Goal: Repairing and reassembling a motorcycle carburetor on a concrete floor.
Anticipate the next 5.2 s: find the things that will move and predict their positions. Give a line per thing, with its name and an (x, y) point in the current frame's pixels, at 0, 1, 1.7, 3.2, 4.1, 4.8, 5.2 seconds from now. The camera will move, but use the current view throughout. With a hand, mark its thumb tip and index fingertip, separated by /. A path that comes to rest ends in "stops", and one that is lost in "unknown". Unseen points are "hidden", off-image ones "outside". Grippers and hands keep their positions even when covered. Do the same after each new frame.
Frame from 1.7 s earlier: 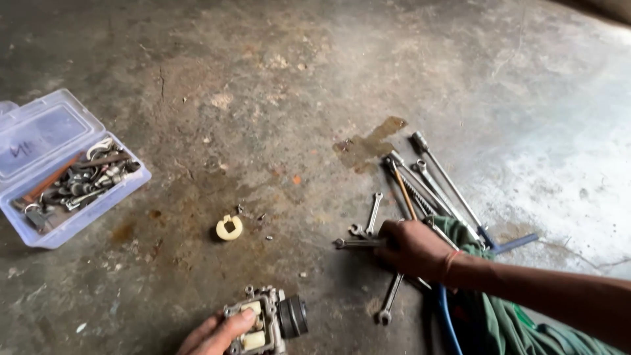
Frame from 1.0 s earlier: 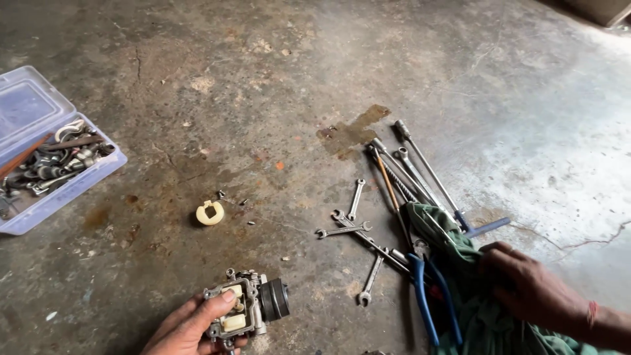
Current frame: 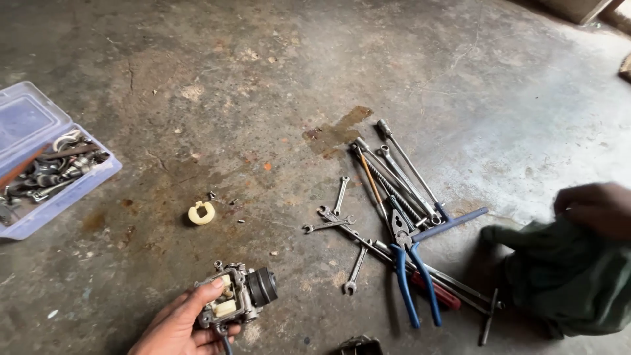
metal carburetor with hose: (235, 295) (197, 294) (263, 299) (262, 315) (267, 312) (320, 281) (317, 280)
dark metal float bowl: (361, 346) (392, 283) hidden (362, 344) stops
blue-handled pliers: (409, 261) (409, 261) (406, 254) (465, 228) stops
red-handled screwdriver: (432, 288) hidden hidden (428, 284) (429, 302) hidden hidden
silver T-handle socket wrench: (440, 277) (440, 277) (440, 277) (435, 274) (421, 278) hidden hidden
left hand: (218, 283)/(226, 292) (180, 274)/(192, 290) (249, 284)/(252, 289) (251, 298)/(249, 296) (253, 308)/(247, 299) (315, 269)/(285, 269) (302, 260)/(279, 267)
right hand: (580, 222)/(568, 218) (396, 279)/(394, 269) (388, 292)/(394, 266) (432, 298)/(439, 280) (430, 312)/(434, 296) (378, 284)/(353, 238) (352, 290)/(333, 245)

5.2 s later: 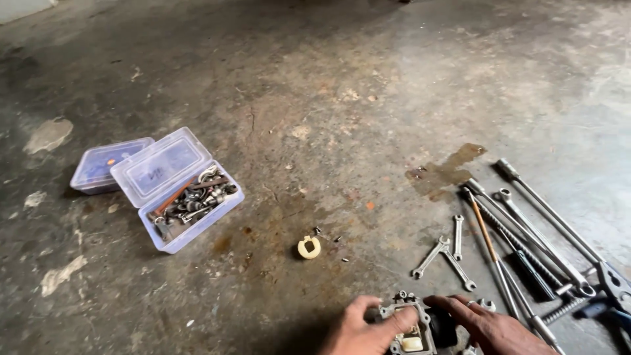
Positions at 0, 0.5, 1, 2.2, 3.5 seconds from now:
metal carburetor with hose: (414, 327) (415, 328) (415, 328) (410, 321) (361, 287)
cream plastic ring: (309, 248) (317, 253) (304, 263) (294, 254) (294, 254)
left hand: (403, 306)/(374, 305) (323, 267)/(303, 246) (300, 282)/(291, 273) outside/(386, 284) (374, 317)/(345, 261)
right hand: (455, 347)/(432, 290) (457, 346)/(435, 286) (457, 293)/(431, 265) (495, 261)/(449, 241) (499, 260)/(450, 243)

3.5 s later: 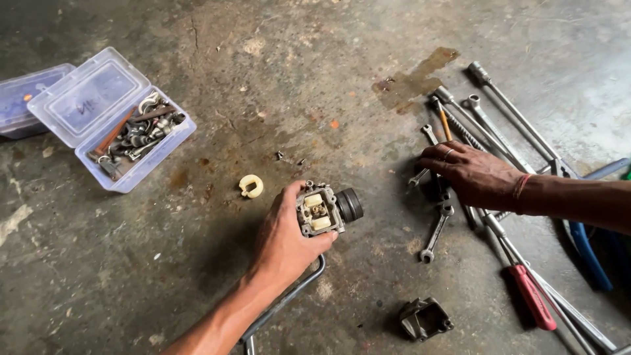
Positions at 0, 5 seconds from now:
right hand: (460, 172)/(414, 160) (587, 329)/(567, 308)

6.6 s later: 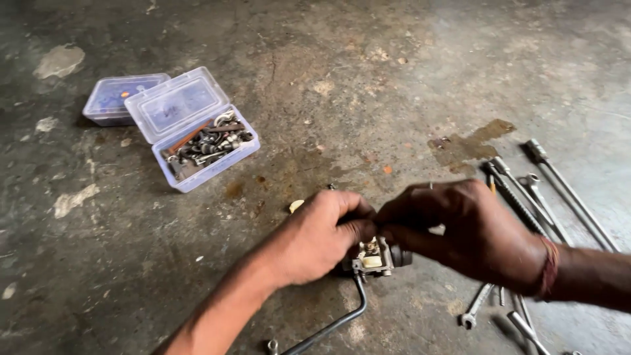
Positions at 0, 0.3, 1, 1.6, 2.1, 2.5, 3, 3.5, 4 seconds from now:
metal carburetor with hose: (375, 254) (366, 255) (366, 257) (366, 259) (365, 260) (362, 261) (360, 262) stops
left hand: (374, 230)/(375, 229) (339, 232)/(340, 227) (369, 289)/(348, 232) (368, 288)/(347, 241) stops
right hand: (395, 239)/(381, 222) (355, 234)/(345, 228) (358, 250)/(344, 235) (359, 250)/(343, 239) (353, 238)/(344, 233) (353, 244)/(337, 235) (350, 242)/(346, 233) (346, 245)/(348, 228) (343, 243)/(343, 231)

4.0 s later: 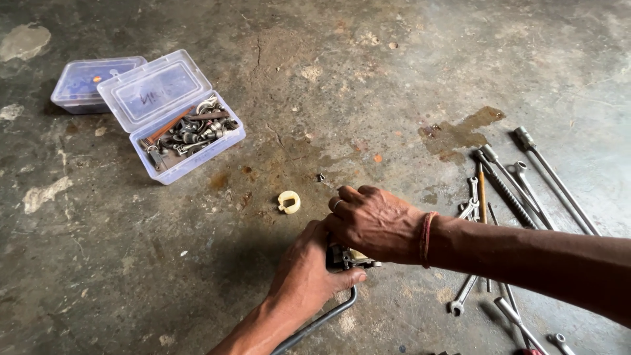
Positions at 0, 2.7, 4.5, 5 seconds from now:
metal carburetor with hose: (351, 256) (407, 259) stops
green-handled screwdriver: hidden hidden (380, 192) (412, 187)
left hand: (363, 280)/(338, 235) (396, 233)/(397, 212) (372, 243)/(372, 238) unknown

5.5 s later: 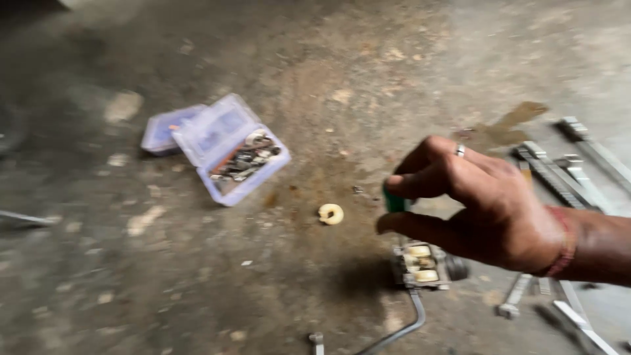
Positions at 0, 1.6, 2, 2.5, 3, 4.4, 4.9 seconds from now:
metal carburetor with hose: (425, 264) (425, 264) (425, 264) (418, 266) (418, 263) (409, 263) (406, 263)
green-handled screwdriver: (396, 202) (394, 205) (391, 210) (391, 212) (387, 200) (376, 212) (377, 203)
left hand: (92, 205)/(25, 150) (119, 41)/(128, 27) (376, 249)/(376, 233) (402, 233)/(404, 231) (400, 234)/(398, 234) (394, 261)/(386, 247) (393, 261)/(390, 251)
right hand: (395, 232)/(399, 185) (384, 222)/(385, 189) (385, 231)/(386, 197) (384, 240)/(388, 207) (383, 228)/(389, 196) (375, 237)/(370, 201) (377, 226)/(379, 197)

